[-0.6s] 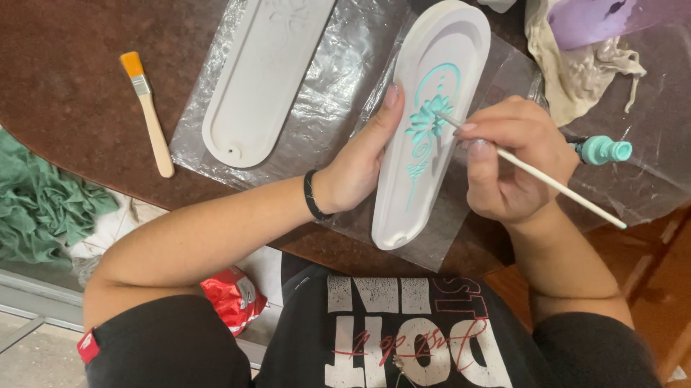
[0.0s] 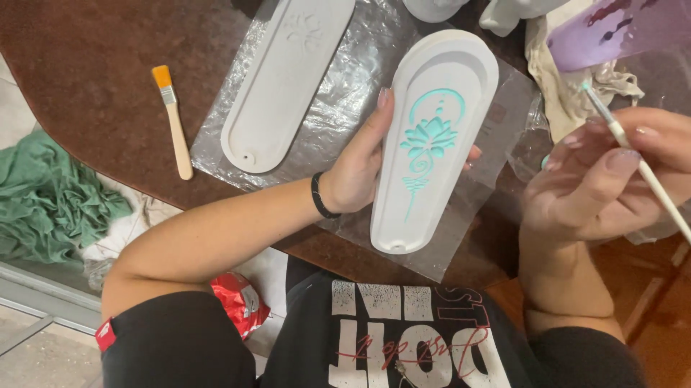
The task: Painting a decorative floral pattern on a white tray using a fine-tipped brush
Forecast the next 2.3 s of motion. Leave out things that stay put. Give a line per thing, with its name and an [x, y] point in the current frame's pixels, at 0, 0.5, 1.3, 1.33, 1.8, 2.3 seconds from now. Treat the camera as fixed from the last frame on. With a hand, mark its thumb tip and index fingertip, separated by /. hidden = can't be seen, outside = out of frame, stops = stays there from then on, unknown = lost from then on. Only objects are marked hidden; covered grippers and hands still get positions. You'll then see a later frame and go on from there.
white oblong tray with turquoise lotus pattern: [430, 142] [439, 150] [404, 136] [402, 135] [393, 149] [393, 149]
fine-tipped white paintbrush: [644, 168] [652, 185] [659, 170] [671, 180] [661, 170] [643, 192]
left hand: [382, 93]/[468, 116] [395, 116]/[459, 125] [376, 61]/[396, 44] [374, 60]/[393, 40] [364, 43]/[415, 66] [353, 59]/[359, 29]
right hand: [625, 153]/[638, 144] [624, 163]/[630, 153] [633, 146]/[625, 132] [641, 150]/[631, 138] outside/[656, 181] [653, 197]/[656, 183]

